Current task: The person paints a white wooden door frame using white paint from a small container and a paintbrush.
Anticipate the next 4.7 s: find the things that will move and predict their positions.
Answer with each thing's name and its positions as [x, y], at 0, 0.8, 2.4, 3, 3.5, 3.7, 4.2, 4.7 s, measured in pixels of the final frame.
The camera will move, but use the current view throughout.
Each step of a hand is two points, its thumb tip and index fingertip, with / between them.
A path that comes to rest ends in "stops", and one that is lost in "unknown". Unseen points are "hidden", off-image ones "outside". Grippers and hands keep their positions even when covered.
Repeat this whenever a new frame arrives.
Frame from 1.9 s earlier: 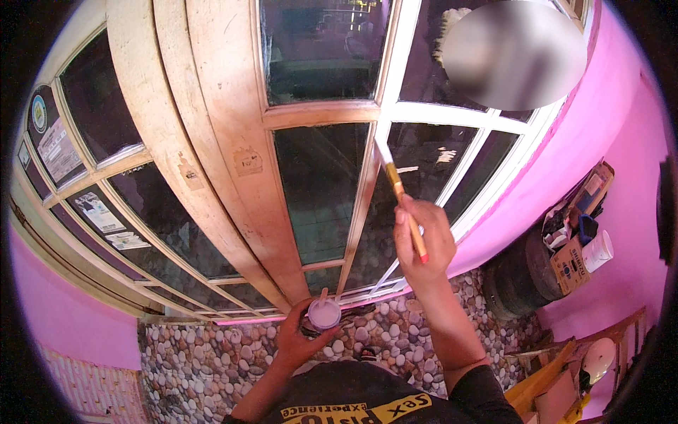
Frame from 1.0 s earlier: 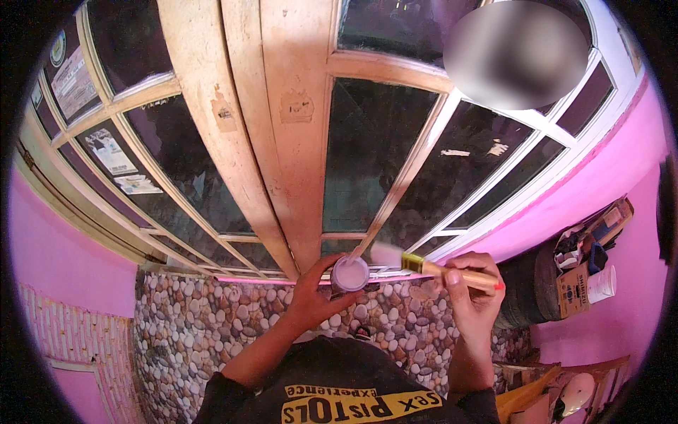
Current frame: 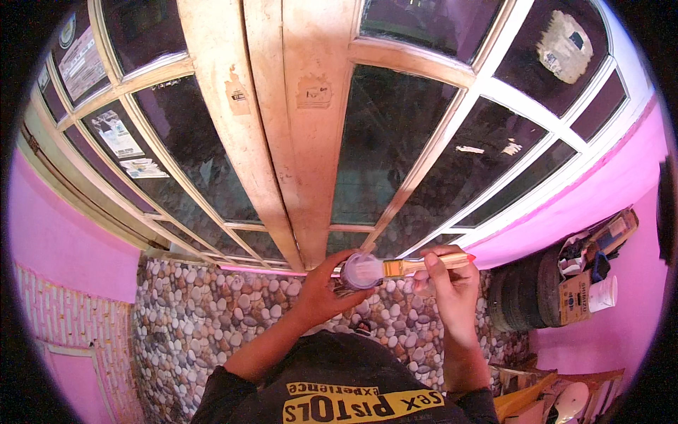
wooden-handled paintbrush: [415, 266] [435, 254] [474, 197] [462, 206] [483, 193] [489, 181] [479, 186] [473, 198]
small paint container: [361, 272] [364, 271] [345, 278] [341, 282] stops
left hand: [369, 292]/[355, 250] [375, 293]/[357, 250] [356, 298]/[336, 259] [353, 301]/[332, 263] stops
right hand: [427, 257]/[427, 254] [463, 246]/[453, 254] [473, 208]/[480, 203] [463, 214]/[468, 209] [480, 201]/[489, 197] [484, 187]/[491, 185] [475, 191]/[482, 189] [474, 204]/[482, 201]

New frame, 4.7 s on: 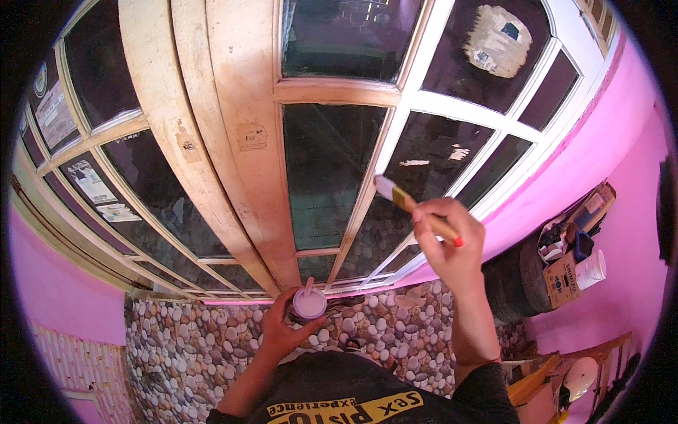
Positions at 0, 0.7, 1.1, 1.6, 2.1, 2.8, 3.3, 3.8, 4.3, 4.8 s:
wooden-handled paintbrush: [417, 210] [403, 215] [397, 230] [398, 227] [424, 201] [444, 179] [418, 191] [437, 199] [395, 228] [400, 233]
right hand: [419, 215]/[427, 211] [400, 220]/[408, 216] [394, 238]/[401, 233] [398, 234]/[405, 230] [417, 209]/[429, 206] [443, 184]/[452, 181] [412, 192]/[421, 190] [439, 207]/[447, 200] [391, 232]/[396, 224] [400, 239]/[404, 233]

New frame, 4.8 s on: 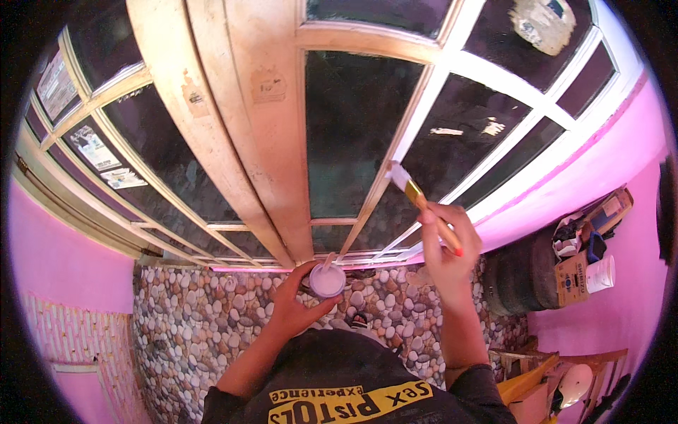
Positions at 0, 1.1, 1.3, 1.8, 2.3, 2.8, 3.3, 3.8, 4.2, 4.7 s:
wooden-handled paintbrush: [426, 208] [385, 266] [391, 263] [401, 260] [410, 220] [406, 222] [420, 206] [425, 198] [416, 209] [395, 228]
small paint container: [326, 281] [337, 271] [339, 269] [347, 267] [330, 274] [327, 278] stops
left hand: [338, 301]/[318, 263] [347, 292]/[330, 252] [349, 289]/[333, 250] [360, 290]/[341, 248] [342, 292]/[322, 257] [337, 295]/[318, 261] [338, 296]/[319, 261] [339, 298]/[319, 262] [337, 302]/[317, 264] [337, 304]/[315, 265]
right hand: [425, 214]/[431, 208] [395, 260]/[393, 257] [408, 254]/[402, 257] [422, 253]/[413, 258] [416, 223]/[416, 220] [410, 230]/[413, 224] [417, 216]/[422, 209] [422, 204]/[427, 196] [413, 215]/[417, 206] [393, 234]/[396, 229]

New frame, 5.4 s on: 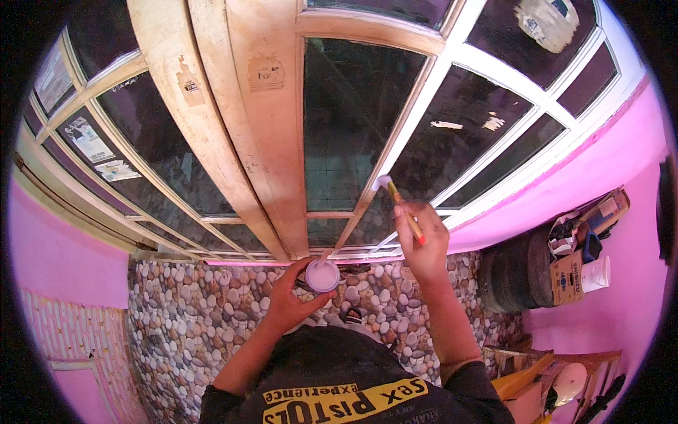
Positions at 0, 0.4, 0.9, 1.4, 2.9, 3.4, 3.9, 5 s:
wooden-handled paintbrush: [403, 208] [436, 198] [389, 220] [388, 219] [394, 237] [416, 264] [413, 279] [391, 270]
small paint container: [321, 277] [321, 279] [319, 278] hidden [319, 278] [330, 276] [348, 273] [352, 264]
right hand: [400, 211]/[403, 208] [432, 209]/[439, 203] [387, 226]/[391, 224] [383, 226]/[387, 222] [392, 243]/[398, 240] [420, 268]/[423, 262] [417, 282]/[415, 278] [386, 271]/[388, 265]

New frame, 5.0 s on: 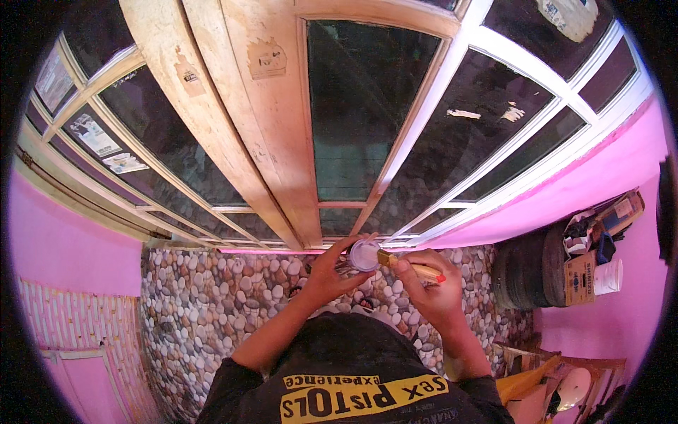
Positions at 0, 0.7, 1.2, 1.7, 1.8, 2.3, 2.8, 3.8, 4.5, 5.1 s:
wooden-handled paintbrush: [403, 265] [396, 269] [390, 272] [396, 237] [392, 234] [402, 222] [390, 222] [387, 226] [385, 226] [380, 228]
small paint container: [363, 257] [356, 257] [349, 253] [315, 257] [310, 259] [308, 268] [303, 271] stops
left hand: [371, 276]/[362, 236] [360, 275]/[359, 237] [354, 277]/[352, 237] [320, 277]/[314, 241] [315, 278]/[308, 242] [314, 288]/[305, 249] [309, 290]/[301, 252] stops
right hand: [398, 266]/[400, 260] [415, 265]/[410, 269] [412, 272]/[401, 272] [399, 239]/[399, 238] [394, 236]/[395, 235] [399, 226]/[403, 224] [386, 225]/[392, 223] [384, 229]/[389, 226] [382, 227]/[386, 225] [375, 229]/[380, 226]

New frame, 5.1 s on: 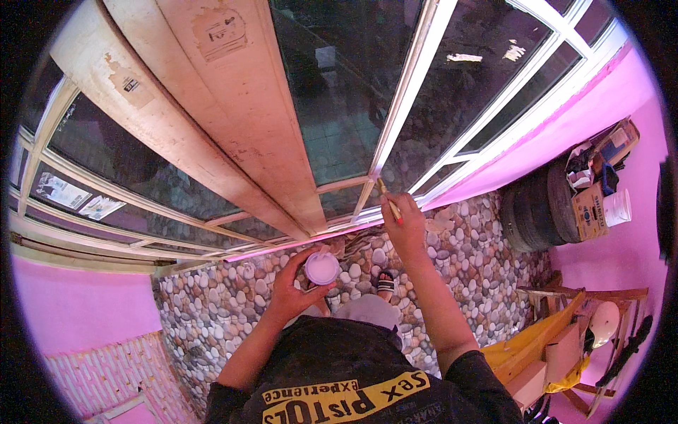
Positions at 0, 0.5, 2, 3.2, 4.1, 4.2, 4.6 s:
wooden-handled paintbrush: [389, 200] [385, 204] [387, 213] [402, 191] [390, 217] [390, 220] [410, 224]
small paint container: [321, 269] [324, 267] [318, 268] [325, 269] [337, 274] [339, 275] [366, 276]
left hand: [333, 289]/[314, 249] [334, 288]/[315, 248] [329, 287]/[308, 250] [338, 288]/[317, 249] [351, 290]/[326, 254] [357, 291]/[330, 257] [378, 286]/[352, 261]
right hand: [384, 202]/[388, 198] [383, 208]/[387, 203] [385, 220]/[389, 215] [398, 195]/[404, 191] [389, 223]/[392, 215] [387, 224]/[390, 217] [404, 225]/[405, 218]

